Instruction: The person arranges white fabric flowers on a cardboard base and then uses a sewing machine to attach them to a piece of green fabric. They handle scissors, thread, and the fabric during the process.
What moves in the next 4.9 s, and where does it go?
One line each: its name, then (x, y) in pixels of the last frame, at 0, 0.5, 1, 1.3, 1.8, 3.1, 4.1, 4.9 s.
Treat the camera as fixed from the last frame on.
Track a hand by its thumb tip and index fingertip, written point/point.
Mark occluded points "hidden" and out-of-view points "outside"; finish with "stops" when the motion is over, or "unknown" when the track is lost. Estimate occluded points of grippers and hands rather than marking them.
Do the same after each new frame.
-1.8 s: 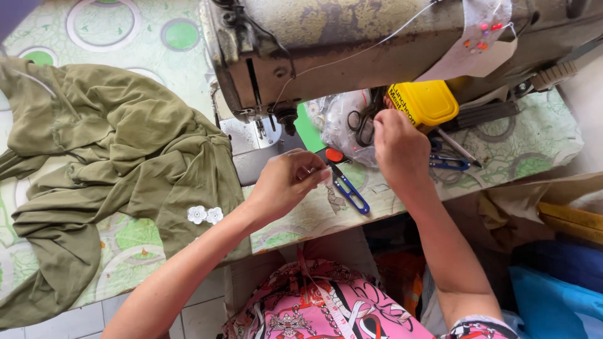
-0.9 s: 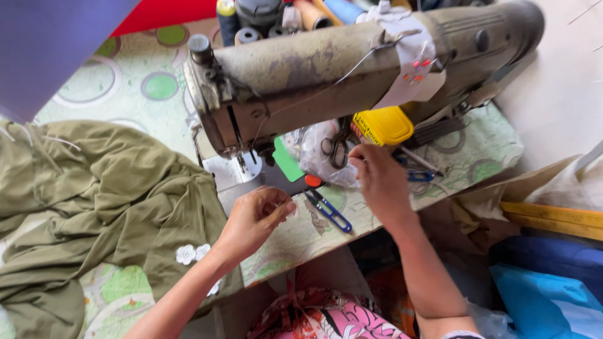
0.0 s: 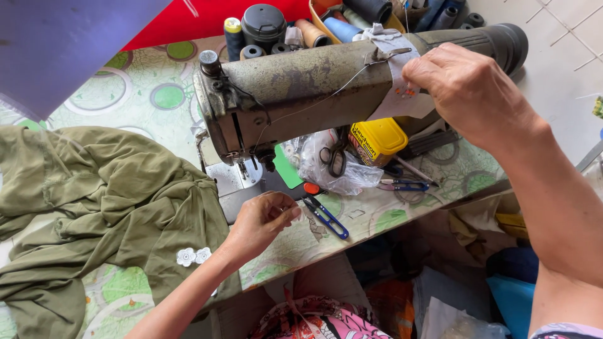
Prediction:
black-handled scissors: (336, 153) (336, 153) (336, 153) (336, 153) (336, 153) hidden (320, 163) (303, 163)
small white fabric flower: (295, 214) (294, 212) (312, 207) (332, 199) (354, 204) (353, 209) (349, 202) (356, 207)
hand needle with white thread: hidden (411, 63) (421, 81) stops
left hand: (299, 210)/(295, 216) (297, 208)/(293, 214) (316, 200)/(315, 206) (334, 204)/(334, 200) (353, 202)/(354, 198) (355, 170)/(354, 157) (311, 170)/(303, 166) (306, 177)/(289, 164)
right hand: (426, 73)/(407, 78) (428, 73)/(406, 73) (418, 112)/(416, 100) (335, 200)/(336, 185) (354, 211)/(360, 204) (352, 204)/(349, 206) (348, 200)/(348, 200) (359, 205)/(354, 206)

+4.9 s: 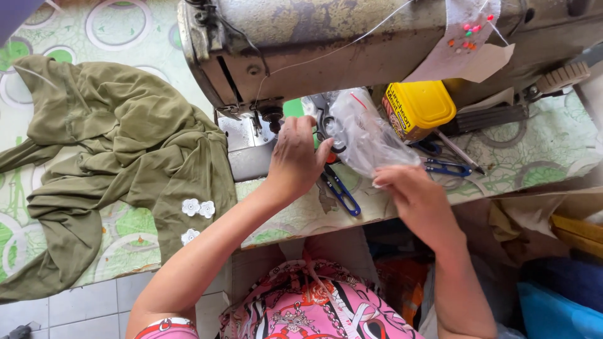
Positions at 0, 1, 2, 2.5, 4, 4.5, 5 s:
clear plastic bag of white flowers: (367, 137) (342, 132) (332, 141) stops
white sewing machine thread: (260, 89) (260, 89) (252, 113) (224, 167) (206, 111) (222, 115) (221, 185)
left hand: (329, 141)/(313, 125) (336, 175)/(348, 162) (283, 146)/(276, 121) (276, 204)/(270, 210) (211, 127)/(230, 129) (228, 128)/(234, 135) (256, 160)/(252, 151)
right hand: (383, 182)/(377, 182) (369, 145)/(367, 139) (316, 148)/(309, 147) (283, 161)/(272, 151) (293, 115)/(286, 116) (299, 123)/(286, 120) (260, 214)/(259, 213)

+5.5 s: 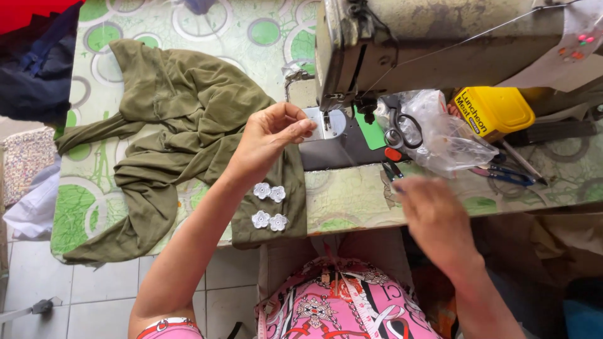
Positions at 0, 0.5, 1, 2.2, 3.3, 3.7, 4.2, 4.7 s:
blue thread snips: (397, 179) (398, 184) (331, 169) (376, 185) stops
white sewing machine thread: (325, 132) (320, 136) (315, 146) (312, 119) (339, 130) (344, 125) (352, 105) (348, 93)
left hand: (313, 122)/(310, 123) (312, 138)/(311, 137) (315, 145)/(315, 143) (296, 146)/(293, 146) (338, 127)/(331, 136) (342, 125)/(338, 127) (342, 103)/(343, 102) (336, 91)/(337, 81)
right hand: (395, 201)/(393, 187) (401, 182)/(400, 173) (327, 170)/(330, 165) (379, 140)/(369, 129) (346, 137)/(345, 132) (352, 128)/(351, 122) (364, 108)/(362, 106) (362, 91)/(362, 90)

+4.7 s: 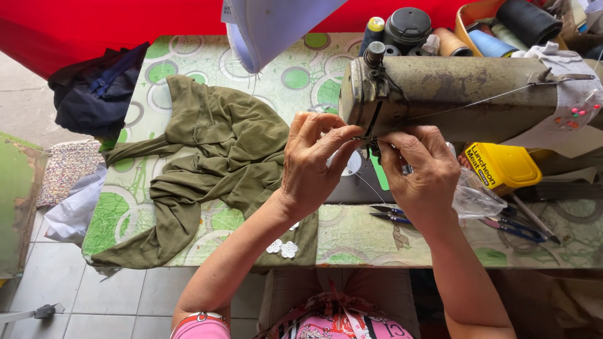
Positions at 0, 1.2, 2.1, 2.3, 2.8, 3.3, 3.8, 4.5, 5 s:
white sewing machine thread: (369, 139) (369, 138) (367, 140) (366, 141) (373, 143) (335, 168) (325, 280) (363, 256) (360, 246)
left hand: (359, 137)/(361, 129) (366, 140)/(360, 131) (364, 136)/(361, 136) (359, 138)/(356, 137) (349, 143)/(348, 147) (300, 176)/(303, 180) (292, 330)/(295, 325) (351, 151)/(346, 158) (365, 145)/(358, 156)
right hand: (382, 138)/(382, 137) (377, 136)/(378, 137) (374, 138)/(376, 139) (375, 142)/(376, 140) (359, 189)/(363, 168) (349, 197)/(370, 161) (366, 197)/(356, 183) (381, 294)/(375, 288) (375, 314)/(371, 311)

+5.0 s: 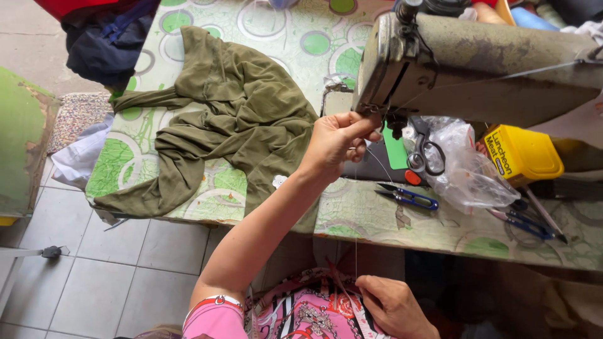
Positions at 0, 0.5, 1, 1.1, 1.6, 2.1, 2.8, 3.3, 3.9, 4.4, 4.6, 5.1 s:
blue thread snips: (408, 197) (408, 197) (390, 192) (394, 189) (388, 201) (360, 191) (385, 199) stops
white sewing machine thread: (356, 221) (395, 257) (372, 175) (367, 170) (354, 162) (347, 152) (347, 137) (354, 133) stops
left hand: (376, 118)/(367, 129) (383, 232)/(377, 241) (373, 249)/(363, 257) (354, 213)/(349, 221) (345, 183)/(342, 183) (345, 187)/(344, 186) (340, 145)/(338, 146) (349, 138)/(345, 136) stops
right hand: (362, 290)/(358, 287) (425, 294)/(421, 285) (399, 199)/(398, 186) (404, 196)/(399, 187) (383, 203)/(387, 190) (358, 196)/(362, 188) (417, 200)/(407, 187) (383, 152)/(379, 145) (363, 138)/(366, 150) stops

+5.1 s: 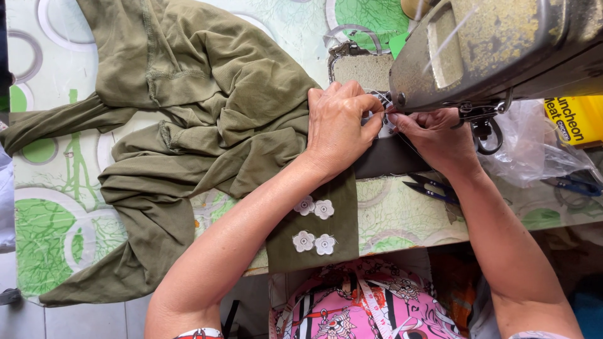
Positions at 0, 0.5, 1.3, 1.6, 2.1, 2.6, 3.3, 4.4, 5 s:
white sewing machine thread: (386, 109) (386, 109) (387, 110) (387, 110) (387, 109) (388, 110) (387, 109) (398, 150) (407, 165)
left hand: (383, 116)/(375, 118) (383, 117)/(375, 117) (383, 117)/(377, 114) (383, 116)/(378, 115) (383, 116)/(377, 115) (383, 116)/(378, 115) (384, 116)/(379, 114) (378, 116)/(376, 118) (401, 154)/(381, 140)
right hand: (394, 116)/(400, 132) (396, 119)/(402, 136) (389, 114)/(396, 129) (390, 114)/(397, 130) (391, 116)/(398, 129) (392, 117)/(399, 130) (393, 116)/(399, 131) (419, 220)/(416, 218) (436, 248)/(427, 231)

